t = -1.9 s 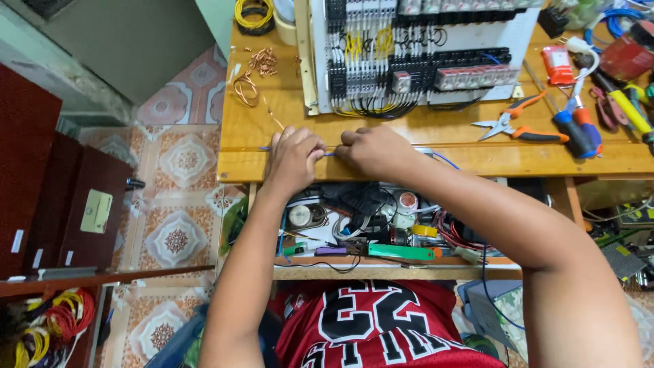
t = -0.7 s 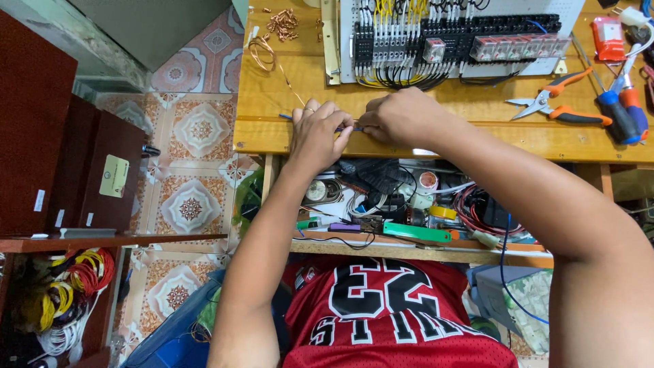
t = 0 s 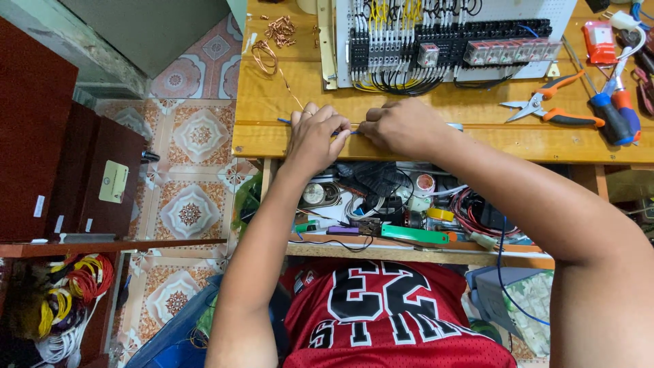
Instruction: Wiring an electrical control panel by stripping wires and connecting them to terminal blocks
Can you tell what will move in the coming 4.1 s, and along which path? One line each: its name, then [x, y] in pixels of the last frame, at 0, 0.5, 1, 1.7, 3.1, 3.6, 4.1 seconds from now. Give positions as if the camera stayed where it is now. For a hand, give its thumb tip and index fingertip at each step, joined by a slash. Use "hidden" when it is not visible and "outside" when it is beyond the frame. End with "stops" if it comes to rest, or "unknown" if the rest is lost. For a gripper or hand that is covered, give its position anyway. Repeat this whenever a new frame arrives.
coiled bare copper wire: [266, 58] [259, 45] [295, 30] [291, 38] [294, 38] [292, 38] [285, 33]

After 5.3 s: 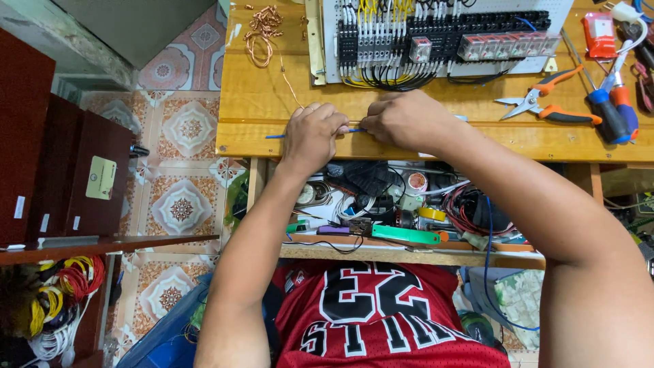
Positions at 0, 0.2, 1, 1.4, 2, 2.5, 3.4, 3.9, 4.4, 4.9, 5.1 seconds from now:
blue insulated wire: [355, 130] [356, 130] [363, 129] [366, 128] [374, 127] [383, 126] [396, 123] [405, 122] [438, 128] [298, 137] [309, 145]
coiled bare copper wire: [260, 48] [259, 47] [259, 46] [260, 45] [260, 46] [261, 46] [263, 44] [263, 43] [264, 25] [317, 19] outside
silver utility knife: [459, 120] [461, 119] [474, 116] [480, 113] [493, 122] hidden hidden hidden hidden [492, 148] [492, 148]
left hand: [345, 126]/[343, 129] [344, 126]/[343, 128] [345, 126]/[344, 128] [345, 125]/[343, 127] [343, 125]/[343, 128] [343, 125]/[343, 127] [345, 124]/[342, 127] [345, 125]/[342, 125] [349, 120]/[344, 116] [386, 152]/[381, 155] [394, 165]/[391, 167]
right hand: [373, 130]/[380, 131] [374, 128]/[380, 131] [385, 129]/[390, 130] [389, 127]/[393, 127] [399, 127]/[406, 128] [409, 129]/[416, 129] [420, 128]/[427, 126] [427, 128]/[432, 125] [454, 106]/[457, 95] [362, 106]/[339, 90] [354, 100]/[337, 110]

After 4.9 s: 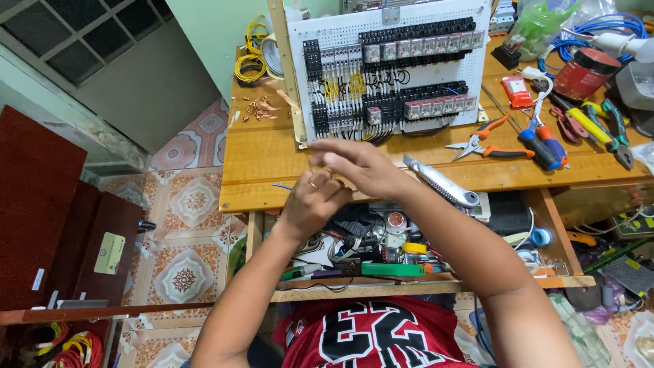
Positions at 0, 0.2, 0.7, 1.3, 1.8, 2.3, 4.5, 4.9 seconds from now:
blue insulated wire: [282, 186] [290, 191] [384, 187] [425, 200] [436, 192] [398, 165] [379, 178] [384, 177]
coiled bare copper wire: [289, 102] [315, 82] [459, 28] [577, 44] [506, 152] hidden [260, 113] [253, 97]
left hand: [353, 191]/[350, 194] [359, 200]/[357, 202] [379, 194]/[374, 188] [349, 239]/[346, 231] [339, 244]/[341, 243] [363, 185]/[341, 132] [292, 143]/[297, 148] [302, 148]/[302, 151]
right hand: [326, 157]/[309, 147] [320, 153]/[309, 161] [451, 115]/[423, 133] [584, 91]/[557, 112] [618, 60]/[584, 86] [413, 19]/[388, 51] [595, 159]/[582, 165] [538, 160]/[536, 155]

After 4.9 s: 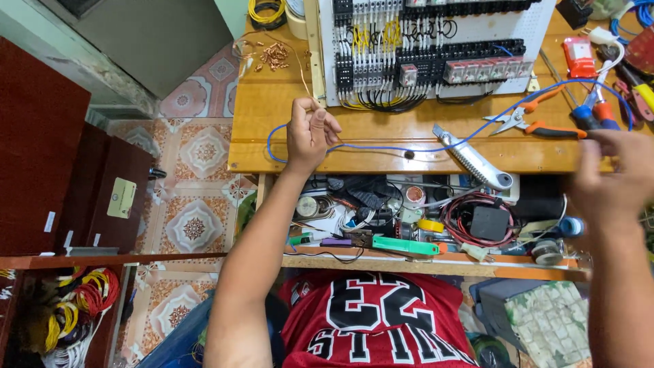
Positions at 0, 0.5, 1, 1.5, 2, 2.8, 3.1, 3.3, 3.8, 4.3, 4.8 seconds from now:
blue insulated wire: [409, 149] [426, 145] [426, 158] [369, 145] [342, 141] [342, 140] [344, 140] [345, 141] [343, 143] [346, 144] [348, 144]
coiled bare copper wire: [268, 43] outside outside [312, 75] [311, 76] [329, 63] [333, 64] [336, 64] stops
silver utility knife: [473, 159] [461, 146] [471, 158] [392, 159] [350, 143] [348, 141] hidden hidden hidden hidden hidden
left hand: [320, 109]/[320, 112] [325, 116]/[324, 120] [327, 122]/[322, 124] [330, 123]/[325, 130] [332, 123]/[323, 122] [336, 134]/[332, 134] stops
right hand: [590, 143]/[589, 137] [462, 162]/[471, 143] [485, 178]/[482, 166] [390, 173]/[387, 154] [356, 148]/[362, 145] [355, 143]/[360, 143] [354, 143]/[362, 143] [352, 140]/[365, 140] [357, 146]/[366, 146] [370, 149]/[370, 150] [378, 153]/[376, 155]

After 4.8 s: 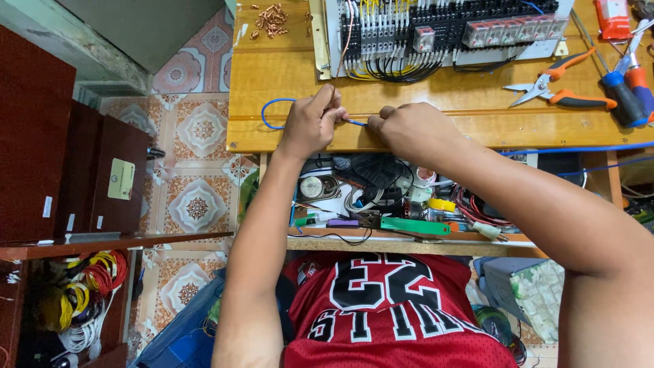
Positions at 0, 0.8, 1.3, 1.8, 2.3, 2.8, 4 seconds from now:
blue insulated wire: [358, 123] [379, 126] [383, 114] [487, 129] [418, 124] [441, 129] [499, 113]
coiled bare copper wire: [348, 36] [326, 37] outside [369, 26] outside [465, 37] hidden
left hand: [345, 108]/[339, 112] [338, 101]/[329, 105] [345, 106]/[334, 108] [365, 116]/[349, 120] [392, 129]/[380, 137] [415, 145]/[400, 160] [477, 173]/[453, 186]
right hand: [390, 131]/[388, 134] [404, 122]/[406, 118] [397, 105]/[398, 91] [364, 83]/[350, 88] outside/[442, 0] outside unknown

